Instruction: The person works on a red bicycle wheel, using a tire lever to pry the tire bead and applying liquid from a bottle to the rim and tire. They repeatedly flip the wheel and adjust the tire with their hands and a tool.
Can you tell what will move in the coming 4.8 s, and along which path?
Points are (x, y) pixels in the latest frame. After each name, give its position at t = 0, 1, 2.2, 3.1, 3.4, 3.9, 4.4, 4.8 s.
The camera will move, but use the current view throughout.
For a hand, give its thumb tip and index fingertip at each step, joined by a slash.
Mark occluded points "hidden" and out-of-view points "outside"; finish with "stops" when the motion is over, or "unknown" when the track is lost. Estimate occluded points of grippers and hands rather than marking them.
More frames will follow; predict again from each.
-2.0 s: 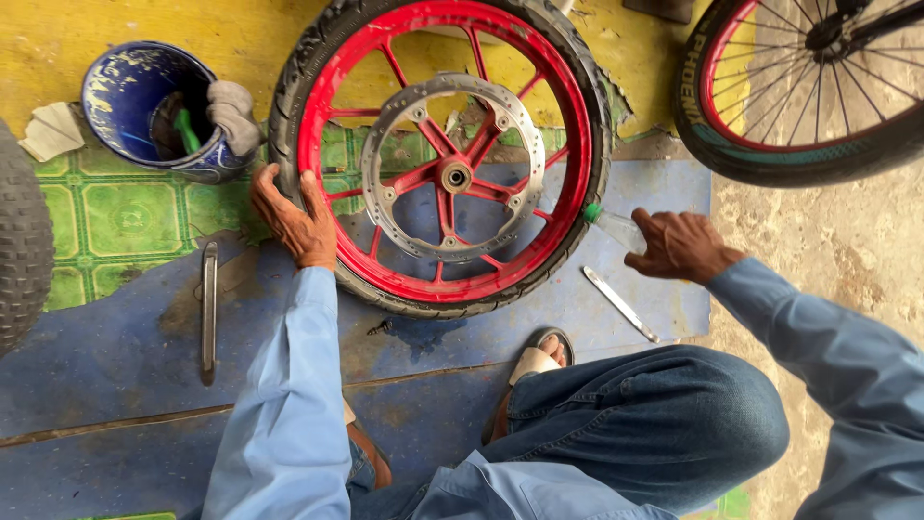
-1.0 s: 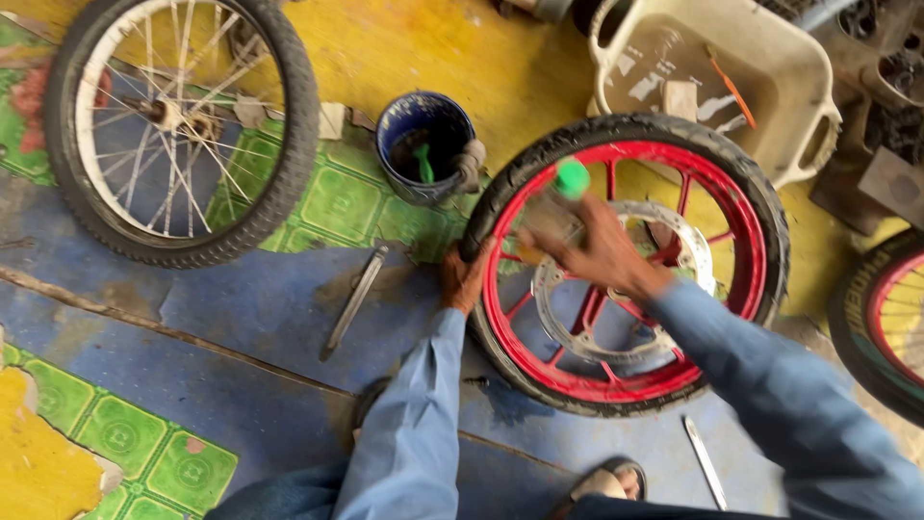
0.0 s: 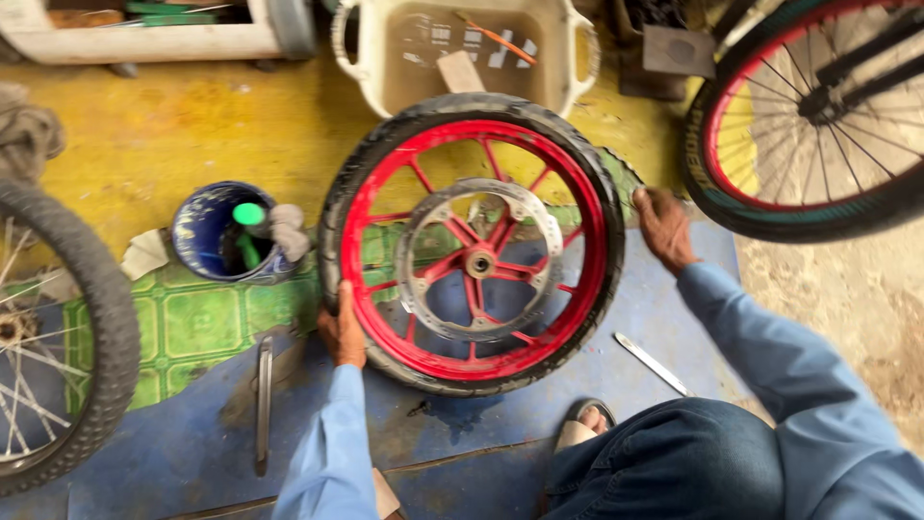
left hand: (343, 284)/(342, 283) (330, 282)/(311, 293) (329, 289)/(324, 287) (333, 288)/(332, 287) (333, 287)/(333, 284) (331, 289)/(328, 286) (329, 286)/(329, 289) (239, 345)/(239, 349)
right hand: (630, 190)/(635, 187) (623, 218)/(597, 239) (619, 220)/(607, 246) (621, 220)/(608, 251) (621, 221)/(607, 251) (618, 221)/(604, 251) (621, 222)/(605, 234) (644, 205)/(645, 197)

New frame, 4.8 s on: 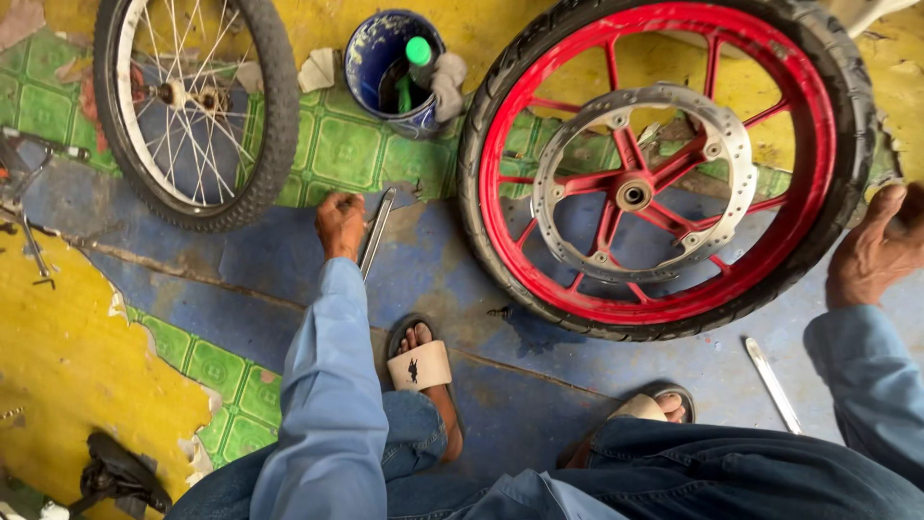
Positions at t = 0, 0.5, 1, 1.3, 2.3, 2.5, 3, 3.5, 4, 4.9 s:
red wheel with black tire and brake disc: (661, 162) (661, 162) (661, 162) (661, 162) (661, 162) (661, 162) (636, 167) (669, 212) (647, 316) (504, 198)
small dark valve tool: (500, 312) (500, 312) (491, 299) (478, 323) (716, 320) (812, 260) hidden hidden hidden hidden
left hand: (369, 186)/(367, 190) (431, 240)/(433, 229) (444, 242)/(438, 232) (446, 246)/(440, 226) (457, 147)/(456, 144) (486, 133)/(487, 129) (555, 93)/(554, 94) (565, 117)/(565, 120) (610, 114)/(611, 120) (365, 230)/(352, 213)
right hand: (887, 202)/(894, 193) (666, 339)/(638, 316) (498, 319)/(489, 304) (490, 335)/(481, 316) (724, 327)/(717, 318) (825, 254)/(807, 264) (831, 83)/(844, 126) outside/(864, 190) (853, 352)/(759, 311) (680, 157)/(695, 17)

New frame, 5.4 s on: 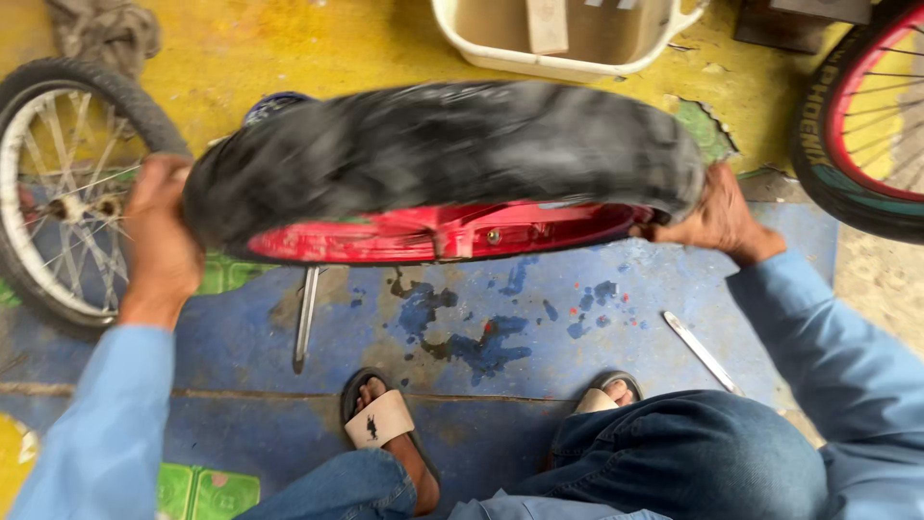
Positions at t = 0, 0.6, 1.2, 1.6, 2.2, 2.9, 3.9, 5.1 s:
red wheel with black tire and brake disc: (445, 181) (534, 177) (535, 182) (538, 175) stops
small dark valve tool: hidden hidden hidden (697, 236) (531, 275) (528, 276) (516, 281) (515, 282)
left hand: (182, 175)/(191, 174) (343, 67)/(349, 77) (381, 69)/(378, 81) (467, 169)/(470, 181) (515, 288)/(515, 288) (515, 288)/(515, 287) (517, 299)/(514, 293) (525, 284)/(520, 285)
right hand: (638, 236)/(645, 162) (664, 249)/(674, 266) (658, 254)/(674, 273) (694, 238)/(700, 228) (531, 284)/(535, 275) (539, 282)/(525, 273) (524, 284)/(517, 267) (515, 274)/(523, 271)

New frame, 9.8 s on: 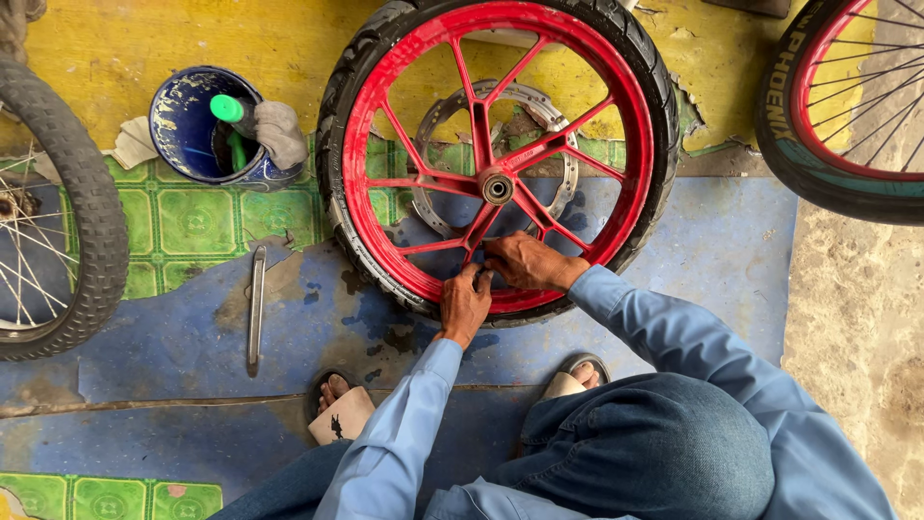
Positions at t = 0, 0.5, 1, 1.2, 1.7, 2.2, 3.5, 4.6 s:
red wheel with black tire and brake disc: (497, 156) (497, 156) (497, 156) (497, 156) (497, 156) (497, 156) (516, 156) (519, 155)
green-handled brush: (237, 150) (237, 150) (237, 150) (237, 150) (237, 150) (245, 157) (386, 275) (406, 80)
small dark valve tool: (482, 264) (486, 267) (353, 273) (301, 278) hidden hidden (285, 277) (285, 277)
left hand: (489, 273)/(482, 273) (492, 270)/(489, 268) (362, 268)/(362, 270) (307, 272)/(300, 278) (316, 241)/(293, 240) (264, 154)/(239, 146) (316, 208)/(329, 197) (362, 235)/(342, 217)
right hand: (487, 265)/(490, 260) (491, 265)/(495, 258) (579, 147)/(558, 131) outside (550, 0)/outside outside (385, 270)/(384, 264) (375, 100)/(355, 84)

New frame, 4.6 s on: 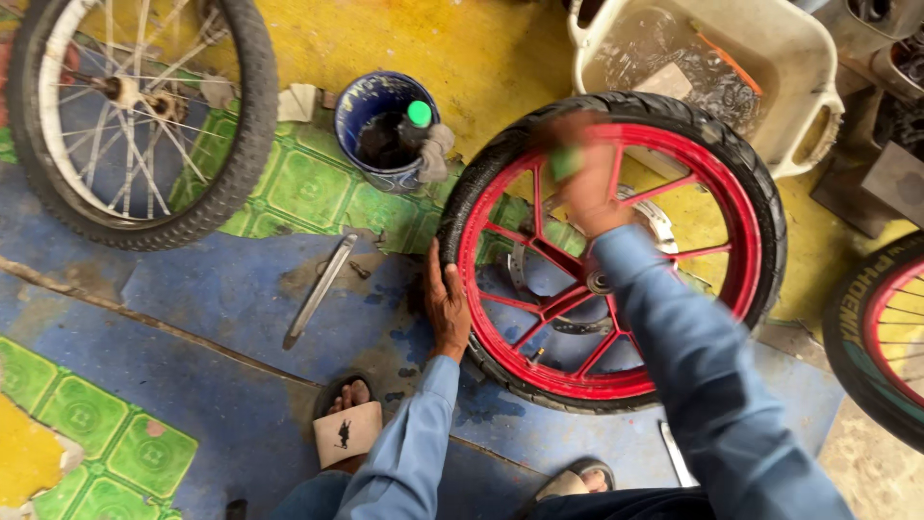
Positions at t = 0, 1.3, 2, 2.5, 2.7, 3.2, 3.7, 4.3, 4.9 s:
red wheel with black tire and brake disc: (612, 256) (588, 255) (584, 247) (594, 250) (598, 253) (602, 250) (586, 253) (581, 246) (606, 254)
green-handled brush: (564, 159) (777, 326) (733, 352) (522, 411) (566, 422) (542, 411) (582, 434) (762, 347) (479, 234)
left hand: (449, 264)/(433, 240) (444, 267)/(421, 247) (440, 266)/(416, 246) (443, 264)/(418, 249) (443, 266)/(421, 250) (443, 269)/(421, 251) (443, 269)/(420, 250) (442, 272)/(420, 261) (445, 272)/(437, 258)
right hand: (526, 161)/(518, 143) (745, 296)/(748, 281) (717, 350)/(720, 344) (516, 401)/(511, 388) (546, 414)/(533, 398) (527, 406)/(516, 390) (577, 412)/(567, 393) (741, 331)/(740, 318) (485, 231)/(465, 210)

